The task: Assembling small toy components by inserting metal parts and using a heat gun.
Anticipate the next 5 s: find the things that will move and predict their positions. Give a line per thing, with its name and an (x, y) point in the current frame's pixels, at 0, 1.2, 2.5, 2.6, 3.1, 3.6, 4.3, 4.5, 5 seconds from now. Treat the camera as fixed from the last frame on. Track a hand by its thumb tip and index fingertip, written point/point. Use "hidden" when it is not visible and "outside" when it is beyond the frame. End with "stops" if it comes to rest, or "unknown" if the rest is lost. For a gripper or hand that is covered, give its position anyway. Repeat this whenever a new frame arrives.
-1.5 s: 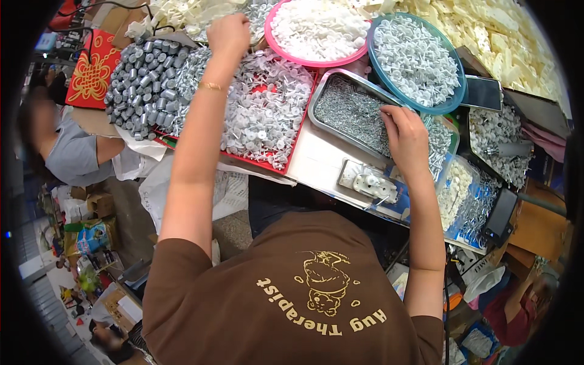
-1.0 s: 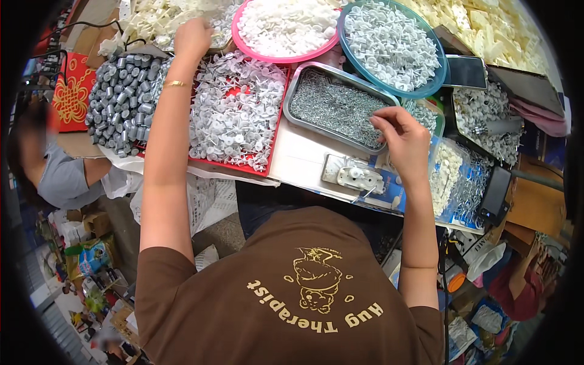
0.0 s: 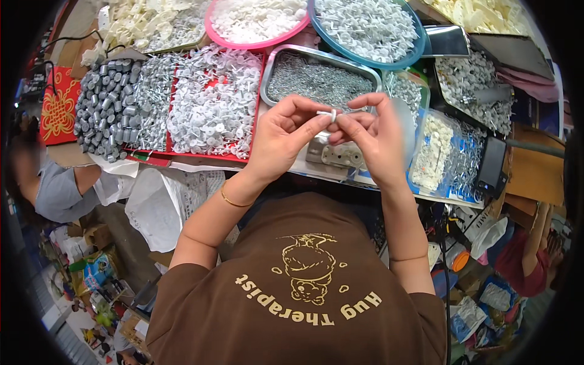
left hand: (324, 122)/(323, 110) (174, 105)/(169, 96) (284, 130)/(292, 119) (308, 147)/(316, 137) (326, 161)/(334, 155) (331, 172)/(334, 169) (331, 164)/(332, 157) (322, 159)/(316, 141) (142, 92)/(132, 94)
right hand: (343, 116)/(349, 103) (412, 110)/(413, 100) (428, 112)/(432, 108) (376, 160)/(380, 158) (347, 161)/(350, 153) (352, 156)/(352, 149) (422, 3)/outside (429, 1)/outside outside

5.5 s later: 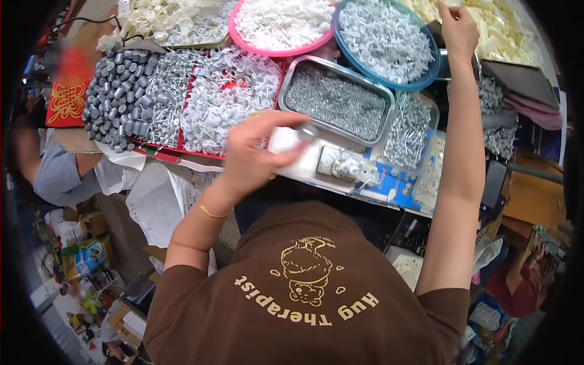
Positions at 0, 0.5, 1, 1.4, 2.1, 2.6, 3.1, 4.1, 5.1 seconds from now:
cream perforated gearbox cover: hidden (449, 123) (370, 205) (380, 197) (354, 169) (352, 169) (351, 168) (354, 168) (358, 167)
grey metal cylinder flywheel: (308, 133) (367, 172) (367, 171) (367, 171) hidden hidden hidden hidden hidden
left hand: (304, 144)/(302, 120) (361, 182)/(372, 158) (359, 179)/(373, 151) (356, 179)/(370, 154) (330, 173)/(330, 163) (337, 181)/(343, 152) (333, 180)/(343, 151) (340, 182)/(344, 159) (334, 174)/(348, 155)
right hand: (438, 3)/(448, 8) (430, 133)/(441, 108) (370, 192)/(367, 175) (363, 187)/(373, 174) (350, 178)/(363, 158) (352, 179)/(359, 159) (352, 180)/(359, 160) (364, 185)/(370, 162) (366, 176)/(374, 158)

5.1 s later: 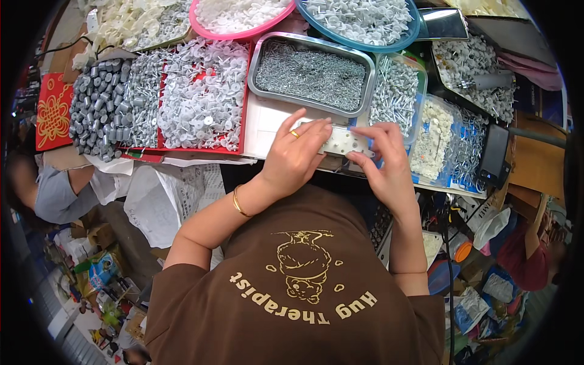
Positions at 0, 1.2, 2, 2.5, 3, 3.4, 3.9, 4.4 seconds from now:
left hand: (319, 152)/(330, 129) (323, 155)/(328, 131) (295, 84)/(292, 81) (293, 91)/(287, 90) (308, 133)/(308, 133) (296, 83)/(289, 81) (293, 80)/(288, 76) (295, 90)/(296, 90)
right hand: (353, 150)/(359, 130) (425, 139)/(425, 135) (435, 155)/(440, 154) (437, 152)/(439, 151) (381, 167)/(391, 162) (366, 165)/(368, 157) (378, 147)/(379, 139) (343, 98)/(349, 94)

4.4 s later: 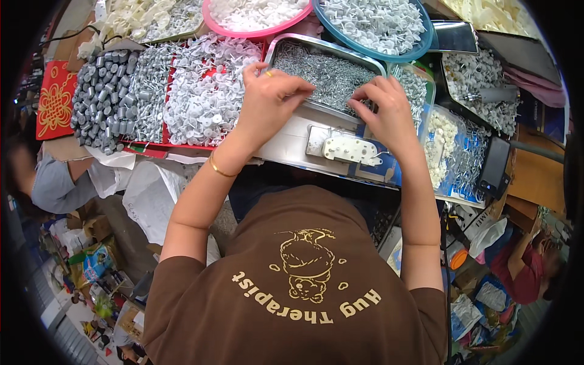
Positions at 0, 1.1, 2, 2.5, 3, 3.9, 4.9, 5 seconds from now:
grey electric screwdriver: (497, 94) (497, 94) (497, 94) (505, 95) (536, 103) (486, 180) (458, 163) (458, 138)
left hand: (307, 92)/(309, 92) (312, 87)/(306, 86) (338, 164)/(353, 152) (311, 84)/(303, 84) (306, 80)/(301, 80) (366, 170)/(361, 161) (363, 162)/(370, 139) (356, 163)/(364, 140)
right hand: (353, 103)/(360, 100) (354, 103)/(359, 97) (375, 143)/(378, 140) (490, 83)/(509, 95) (519, 90)/(529, 99) (488, 173)/(441, 121) (405, 158)/(397, 135) (414, 121)/(401, 118)

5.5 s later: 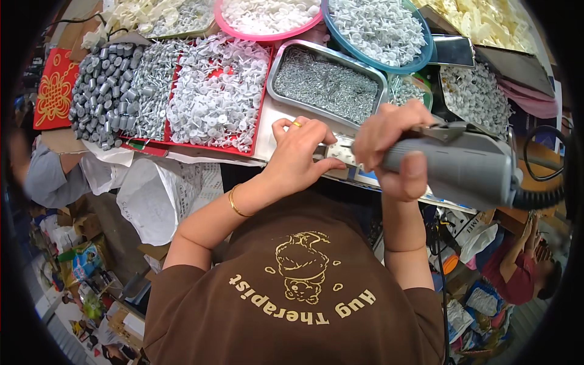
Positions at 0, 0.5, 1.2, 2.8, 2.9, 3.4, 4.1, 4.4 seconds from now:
grey electric screwdriver: (447, 164) (407, 172) (457, 173) (498, 108) stops
white plastic gearbox housing: hidden hidden hidden hidden (173, 43) (208, 48) (343, 143) (349, 149)
thin metal axle rod: hidden hidden hidden hidden hidden hidden (441, 151) (396, 147)
left hand: (338, 166)/(328, 144) (333, 172)/(334, 147) (327, 166)/(341, 139) (176, 35)/(164, 35) (164, 45)/(155, 46) (221, 58)/(199, 38) (340, 185)/(359, 148) (327, 176)/(353, 153)
right hand: (398, 159)/(383, 136) (337, 184)/(344, 161) (429, 164)/(401, 120) (476, 151)/(479, 149) (476, 147)/(478, 146) (489, 159)/(487, 160) (459, 153)/(453, 148) (414, 145)/(405, 145)

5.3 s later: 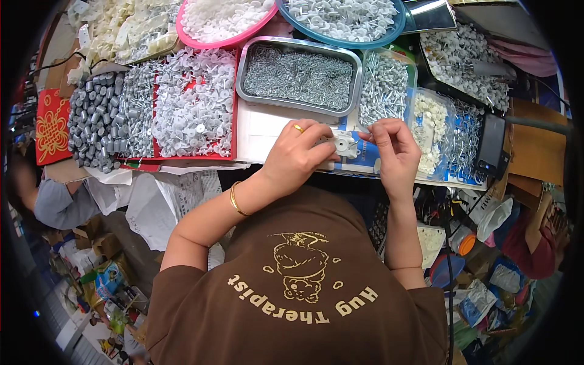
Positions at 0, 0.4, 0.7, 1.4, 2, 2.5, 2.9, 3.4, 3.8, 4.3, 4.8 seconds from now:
thin metal axle rod: (363, 130) (358, 132) (350, 143) (334, 165) stops
small white gear on pin: hidden hidden hidden hidden hidden (396, 108) (336, 134) (335, 136) (336, 137) hidden hidden
left hand: (332, 161)/(328, 150) (332, 158)/(330, 147) (330, 156)/(328, 146) (180, 92)/(172, 86) (189, 84)/(183, 85) (319, 142)/(324, 136) (325, 141)/(324, 139) (327, 142)/(325, 139) (326, 142)/(325, 139) (258, 61)/(260, 55) (215, 27)/(211, 24)
right hand: (377, 126)/(372, 131) (370, 135)/(368, 138) (334, 178)/(340, 166) (389, 105)/(394, 105) (390, 101)/(398, 98) (386, 99)/(392, 101) (353, 139)/(349, 134) (341, 143)/(342, 139) (345, 149)/(345, 144) (349, 24)/(357, 24) (361, 67)/(355, 55)

